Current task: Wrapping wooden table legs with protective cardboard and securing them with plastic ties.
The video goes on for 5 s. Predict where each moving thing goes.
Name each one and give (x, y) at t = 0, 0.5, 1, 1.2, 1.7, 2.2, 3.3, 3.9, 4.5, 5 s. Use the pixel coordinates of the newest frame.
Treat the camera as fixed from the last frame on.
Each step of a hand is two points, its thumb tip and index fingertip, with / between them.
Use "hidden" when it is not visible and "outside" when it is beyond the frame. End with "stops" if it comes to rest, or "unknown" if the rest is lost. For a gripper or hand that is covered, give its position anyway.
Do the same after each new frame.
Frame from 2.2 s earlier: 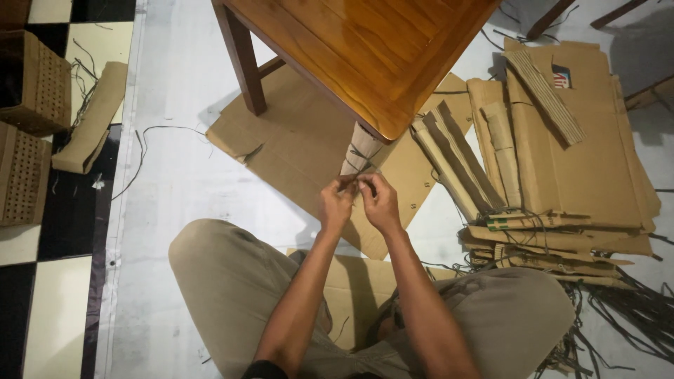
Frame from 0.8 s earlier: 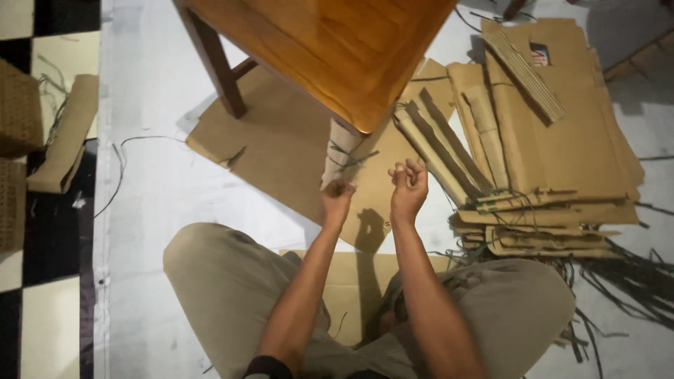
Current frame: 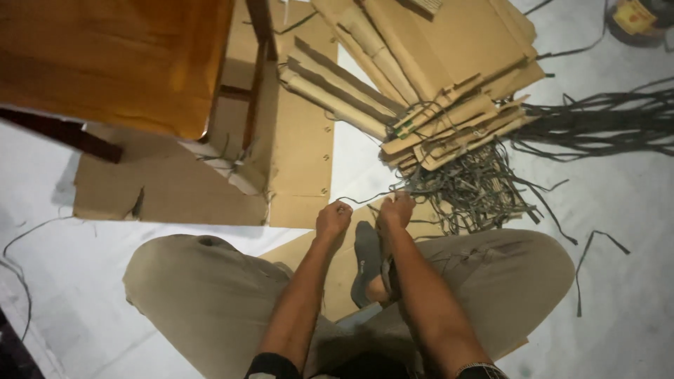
dark plastic tie: hidden hidden (385, 183) (378, 187) (322, 186) (270, 136) (240, 160) (257, 188) stops
left hand: (351, 210)/(348, 209) (348, 211)/(346, 210) (343, 206)/(341, 207) (337, 207)/(335, 208) (314, 195)/(313, 194) (208, 173)/(205, 167) (216, 176)/(216, 176) (239, 190)/(242, 188) (250, 186)/(255, 186) (255, 188)/(258, 188)
right hand: (389, 197)/(399, 192) (395, 199)/(402, 190) (372, 194)/(369, 183) (369, 202)/(371, 189) (326, 177)/(327, 168) (279, 132)/(278, 128) (269, 148)/(267, 148) (263, 174)/(264, 173) (257, 185)/(255, 185) (251, 179)/(256, 175)

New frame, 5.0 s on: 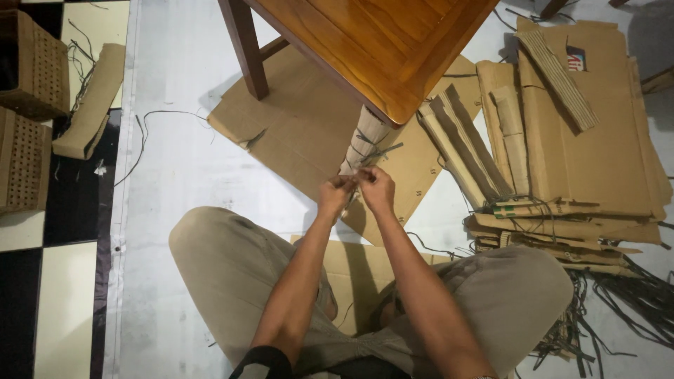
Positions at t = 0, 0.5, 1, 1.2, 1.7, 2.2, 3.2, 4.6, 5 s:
left hand: (354, 181)/(355, 182) (349, 186)/(348, 180) (348, 175)/(349, 177) (338, 167)/(350, 173) (339, 172)/(352, 176) (352, 179)/(353, 172) (344, 180)/(343, 178) (349, 185)/(348, 180) (340, 172)/(344, 173)
right hand: (357, 172)/(361, 171) (357, 176)/(360, 173) (356, 178)/(356, 173) (356, 178)/(357, 173) (357, 175)/(362, 172) (357, 178)/(357, 174) (371, 174)/(372, 173) (359, 182)/(355, 173) (358, 181)/(356, 177)

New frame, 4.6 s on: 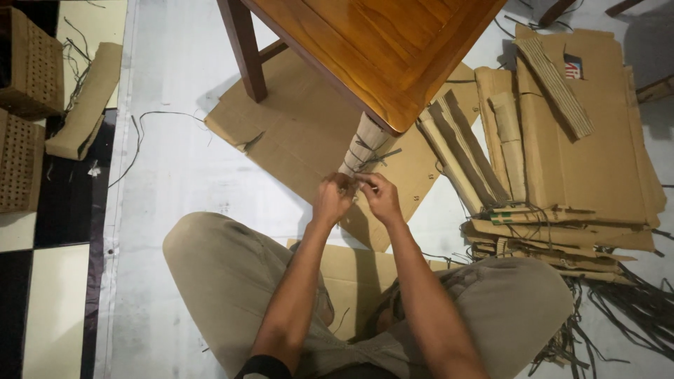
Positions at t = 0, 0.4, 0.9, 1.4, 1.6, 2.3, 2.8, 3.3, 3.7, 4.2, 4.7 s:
left hand: (351, 186)/(349, 181) (341, 173)/(346, 175) (354, 174)/(352, 176) (354, 173)/(351, 178) (353, 174)/(350, 176) (351, 178)/(348, 176) (350, 178)/(351, 177) (351, 178)/(351, 178) (349, 174)/(348, 174) (350, 172)/(350, 172) (356, 176)/(356, 172)

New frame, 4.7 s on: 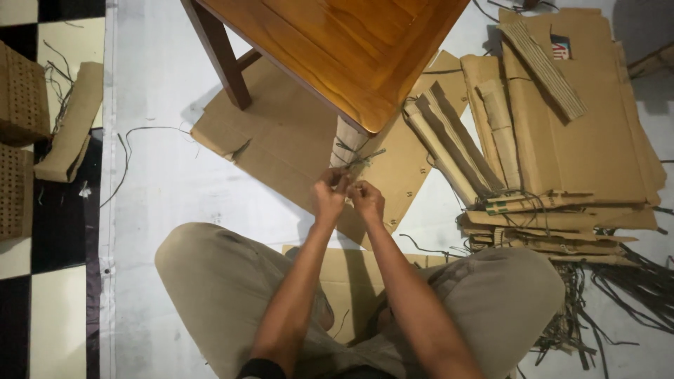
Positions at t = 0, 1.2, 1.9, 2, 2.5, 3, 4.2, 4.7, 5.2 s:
dark plastic tie: (349, 183) (337, 175) stops
dark plastic tie: hidden hidden (478, 292) (473, 294) (432, 240) (389, 226) (374, 194) (340, 185) (329, 182)
left hand: (346, 176)/(345, 172) (406, 259)/(405, 255) (414, 271)/(413, 266) (414, 268)/(413, 264) (426, 238)/(425, 238) (389, 214)/(390, 216) (306, 179)/(309, 180) (319, 159)/(327, 160) (319, 168)/(321, 165)
right hand: (350, 188)/(353, 187) (420, 259)/(418, 260) (457, 294)/(470, 288) (461, 294)/(469, 291) (428, 247)/(431, 243) (390, 232)/(389, 230) (379, 195)/(378, 198) (347, 182)/(347, 179) (352, 186)/(346, 178)

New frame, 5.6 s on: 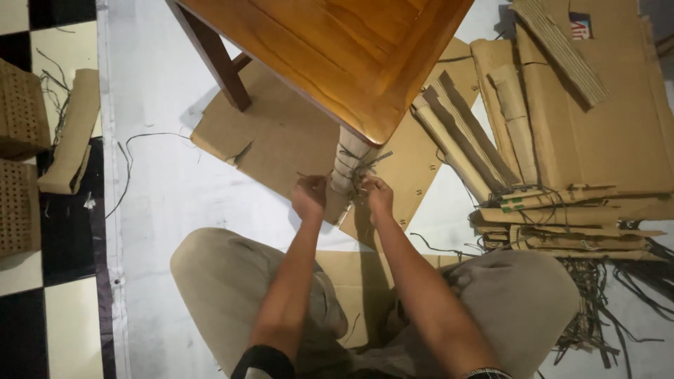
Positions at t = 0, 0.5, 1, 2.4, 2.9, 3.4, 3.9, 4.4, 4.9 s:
left hand: (322, 179)/(320, 179) (332, 186)/(328, 186) (334, 190)/(334, 189) (346, 194)/(343, 194) (342, 196)/(341, 192) (337, 187)/(335, 186) (333, 181)/(340, 181) (337, 186)/(342, 188) (339, 191)/(335, 185)
right hand: (366, 182)/(363, 181) (353, 189)/(349, 187) (347, 194)/(346, 194) (344, 193)/(347, 189) (346, 188)/(346, 183) stops

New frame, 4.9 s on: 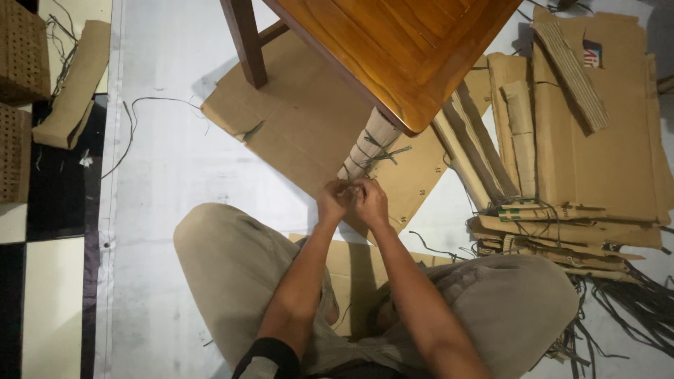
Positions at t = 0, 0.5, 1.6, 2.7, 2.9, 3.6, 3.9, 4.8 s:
right hand: (360, 188)/(357, 180) (362, 188)/(362, 183) (357, 189)/(354, 182) (361, 189)/(361, 185) (359, 186)/(361, 186) (356, 187)/(356, 182) (357, 187)/(356, 182) (369, 180)/(375, 176)

